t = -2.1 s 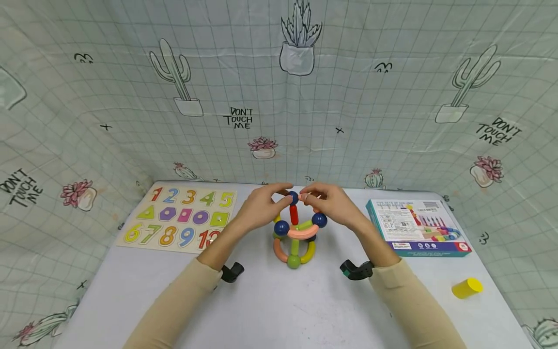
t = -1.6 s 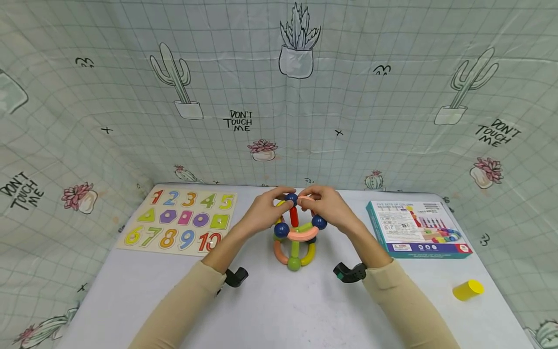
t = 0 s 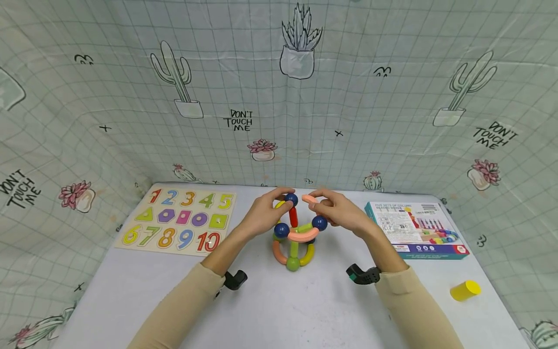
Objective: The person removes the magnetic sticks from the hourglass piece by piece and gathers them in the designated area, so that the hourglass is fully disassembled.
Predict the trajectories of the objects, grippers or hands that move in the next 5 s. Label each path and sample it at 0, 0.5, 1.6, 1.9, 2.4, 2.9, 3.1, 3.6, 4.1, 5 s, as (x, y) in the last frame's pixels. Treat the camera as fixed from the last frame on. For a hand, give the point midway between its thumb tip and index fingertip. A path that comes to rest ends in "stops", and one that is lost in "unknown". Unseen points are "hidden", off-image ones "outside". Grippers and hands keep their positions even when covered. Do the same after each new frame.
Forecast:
pink curved magnetic stick: (311, 200) (312, 200) (331, 205) (332, 219) (332, 230) (331, 232) stops
yellow curved magnetic stick: (278, 207) (278, 207) (278, 207) (278, 207) (275, 210) (270, 214) (269, 214) (268, 213) (272, 221) (276, 212)
left hand: (296, 197) (296, 197) (294, 198) (294, 198) (291, 199) (287, 201) (286, 200) (284, 202) stops
right hand: (310, 201) (309, 202) (327, 205) (330, 217) (331, 225) (330, 227) (330, 227) (312, 203) (290, 202) (292, 204)

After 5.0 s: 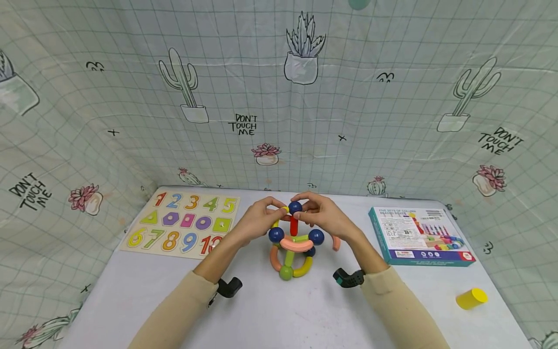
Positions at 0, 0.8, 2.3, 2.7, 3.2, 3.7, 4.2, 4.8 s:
dark blue magnetic ball: (295, 207) (296, 208) (296, 207) (299, 200) (300, 201) (308, 206) stops
right hand: (295, 207) (296, 208) (296, 207) (300, 200) (301, 199) (308, 204) stops

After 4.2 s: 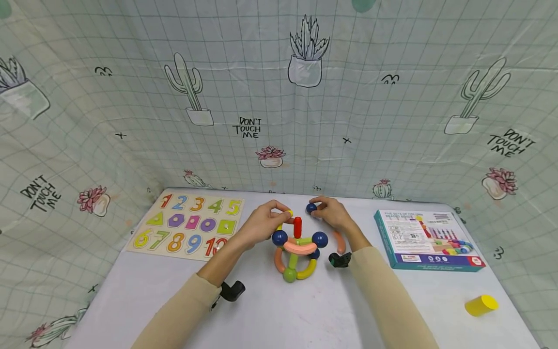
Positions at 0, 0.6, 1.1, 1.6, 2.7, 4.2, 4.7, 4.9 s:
right hand: (312, 207) (313, 207) (313, 208) (314, 208) (300, 220) stops

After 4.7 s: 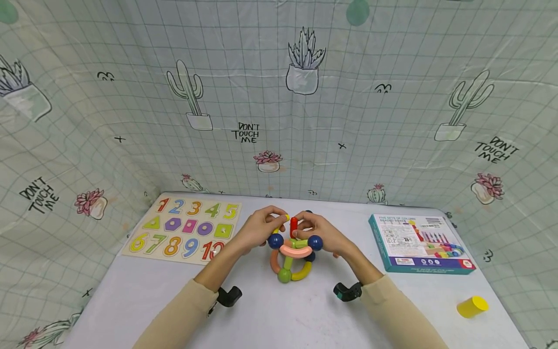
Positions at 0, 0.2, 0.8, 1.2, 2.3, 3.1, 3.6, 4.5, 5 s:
short red magnetic stick: (294, 227) (296, 225) (317, 237) (328, 278) (332, 291) stops
dark blue magnetic ball: (276, 240) (276, 240) (276, 240) (276, 240) (276, 240) (276, 240) (276, 238) (277, 229) (276, 225)
right hand: (294, 227) (296, 225) (318, 238) (326, 271) (331, 280) (323, 229) (292, 217) stops

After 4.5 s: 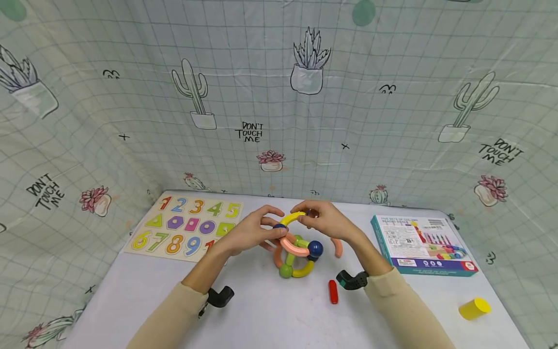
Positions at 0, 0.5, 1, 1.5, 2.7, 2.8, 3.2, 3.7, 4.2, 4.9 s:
magnetic stick-and-ball hourglass: (293, 252) (293, 252) (292, 251) (293, 250) (294, 250) (294, 250) (294, 250) (294, 249) (292, 250) (282, 260)
yellow curved magnetic stick: (292, 216) (295, 218) (304, 216) (309, 215) (343, 226) (343, 228) (343, 233) (345, 247) (342, 251) (343, 254)
dark blue magnetic ball: (280, 229) (278, 224) (279, 223) (280, 221) (279, 220) (279, 220) (279, 220) (279, 220) (278, 220) (265, 226)
left hand: (288, 222) (288, 219) (291, 221) (289, 219) (289, 219) (289, 219) (289, 218) (289, 218) (288, 219) (276, 226)
right hand: (297, 216) (295, 218) (294, 217) (295, 214) (339, 225) (340, 227) (344, 234) (344, 240) (340, 242) (303, 229)

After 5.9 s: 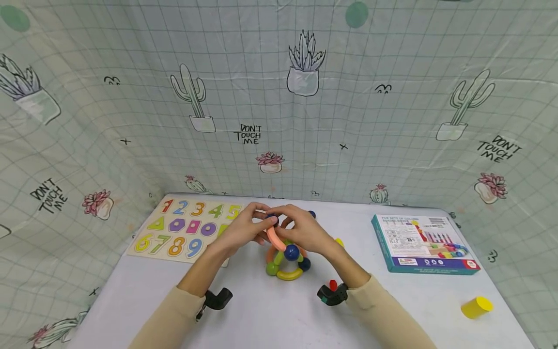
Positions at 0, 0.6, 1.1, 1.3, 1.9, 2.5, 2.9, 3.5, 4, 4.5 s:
dark blue magnetic ball: (273, 218) (282, 215) (285, 214) (286, 214) (285, 214) (292, 207) (293, 208) (327, 216) (324, 216) (322, 216)
left hand: (276, 214) (281, 219) stops
right hand: (273, 221) (282, 216) (285, 216) (285, 216) (284, 216) (288, 210) (292, 208) (325, 214) stops

